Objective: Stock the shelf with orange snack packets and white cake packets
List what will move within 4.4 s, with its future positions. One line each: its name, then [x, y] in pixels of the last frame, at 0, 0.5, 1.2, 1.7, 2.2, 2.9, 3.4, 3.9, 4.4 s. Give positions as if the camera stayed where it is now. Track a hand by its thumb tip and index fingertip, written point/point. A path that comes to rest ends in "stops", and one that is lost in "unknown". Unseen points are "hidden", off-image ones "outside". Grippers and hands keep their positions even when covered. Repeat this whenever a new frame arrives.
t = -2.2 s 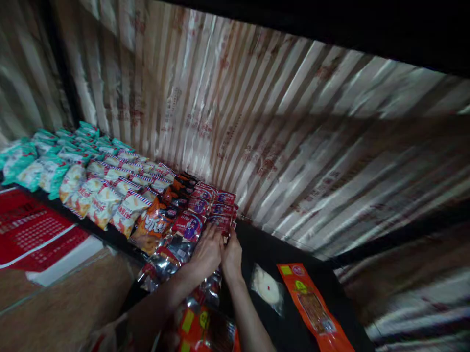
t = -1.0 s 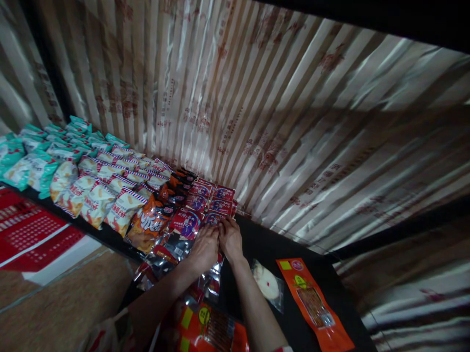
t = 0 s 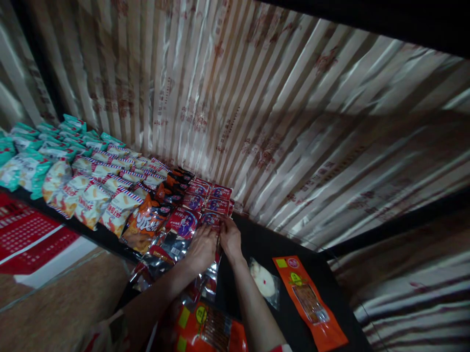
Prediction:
left hand: [214, 240]/[217, 232] [214, 241]/[217, 231] [216, 286]/[224, 262] [207, 317]/[218, 289] [187, 302]/[200, 282] [175, 246]/[183, 229] [178, 242]/[184, 230] [178, 240]/[184, 230] [185, 229]/[189, 219]
right hand: [224, 224]/[219, 218] [224, 224]/[219, 219] [227, 257]/[223, 250] [220, 287]/[215, 276] [202, 284]/[197, 272] [193, 227]/[189, 220] [192, 219]/[187, 212] [195, 213]/[189, 209] [214, 193]/[210, 191]

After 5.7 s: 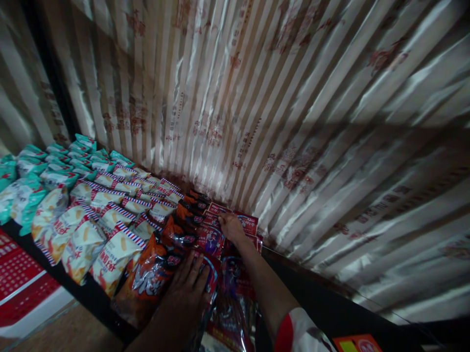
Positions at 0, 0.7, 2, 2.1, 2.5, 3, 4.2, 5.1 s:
left hand: [204, 289]/[209, 269] [207, 287]/[209, 265] [220, 269]/[215, 246] [220, 267]/[215, 245] [219, 268]/[215, 247] [219, 269]/[215, 248] outside outside
right hand: [220, 217]/[217, 222] [224, 217]/[219, 216] [223, 217]/[221, 215] [224, 217]/[221, 215] [223, 216]/[220, 216] [206, 228]/[203, 225] [264, 280]/[254, 268] outside

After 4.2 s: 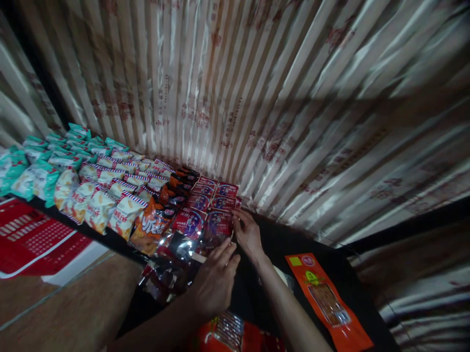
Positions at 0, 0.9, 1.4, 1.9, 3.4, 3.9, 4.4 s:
white cake packet: [283, 279] [275, 286] [282, 290] stops
orange snack packet: [226, 331] [226, 331] [226, 331] [226, 331] outside outside outside
left hand: [231, 275]/[240, 257] outside outside/[279, 348] outside unknown
right hand: [235, 218]/[230, 212] [283, 298]/[279, 285] [292, 309]/[292, 303] outside/[238, 342] [236, 348]/[229, 338] outside/[216, 344] outside

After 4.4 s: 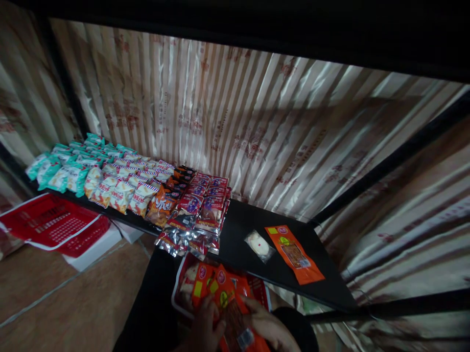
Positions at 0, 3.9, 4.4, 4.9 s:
orange snack packet: [235, 318] [252, 229] [253, 221] [250, 210]
left hand: [218, 322]/[219, 318] [240, 229]/[241, 227] [241, 222]/[239, 214] unknown
right hand: [243, 324]/[226, 303] [255, 230]/[255, 231] [255, 229]/[259, 225] [253, 219]/[258, 216]

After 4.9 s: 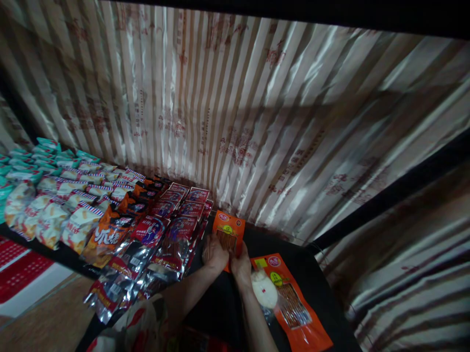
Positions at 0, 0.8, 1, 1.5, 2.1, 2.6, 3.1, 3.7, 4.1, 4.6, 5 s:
orange snack packet: [227, 238] [226, 227] [226, 227] [224, 225] [224, 225] [224, 223] [224, 224] [223, 225] [224, 223] [220, 230] [220, 230]
right hand: [233, 249]/[241, 241] [231, 238]/[238, 229] [231, 237]/[237, 228] [231, 236]/[238, 226] [227, 236]/[232, 228] [218, 223]/[218, 215] [214, 219]/[215, 212] [217, 220]/[218, 214] [226, 230]/[225, 224] [227, 253]/[222, 243] [227, 280]/[223, 266]

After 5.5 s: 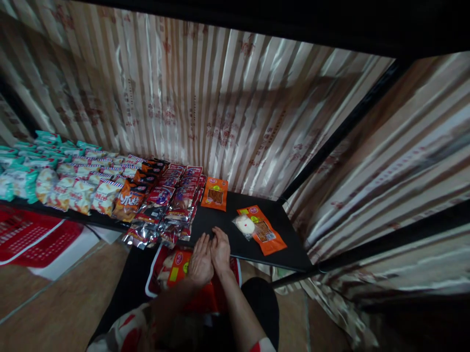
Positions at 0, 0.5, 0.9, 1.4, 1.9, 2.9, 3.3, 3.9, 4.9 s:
orange snack packet: [185, 269] [185, 269] [185, 269] [185, 269] [185, 269] [192, 270] [195, 269] [204, 267] [213, 261]
left hand: [210, 256]/[213, 241] [192, 284]/[196, 267] [186, 290]/[190, 272] [187, 291]/[190, 274] [185, 292]/[190, 273] [178, 297]/[187, 276] [187, 294]/[196, 275] [202, 270]/[209, 253] [207, 256]/[213, 242]
right hand: [217, 240]/[212, 231] [200, 267]/[194, 263] [196, 269]/[199, 254] [196, 270]/[199, 254] [202, 262]/[200, 261] [197, 272]/[195, 268] [206, 273]/[206, 265] unknown

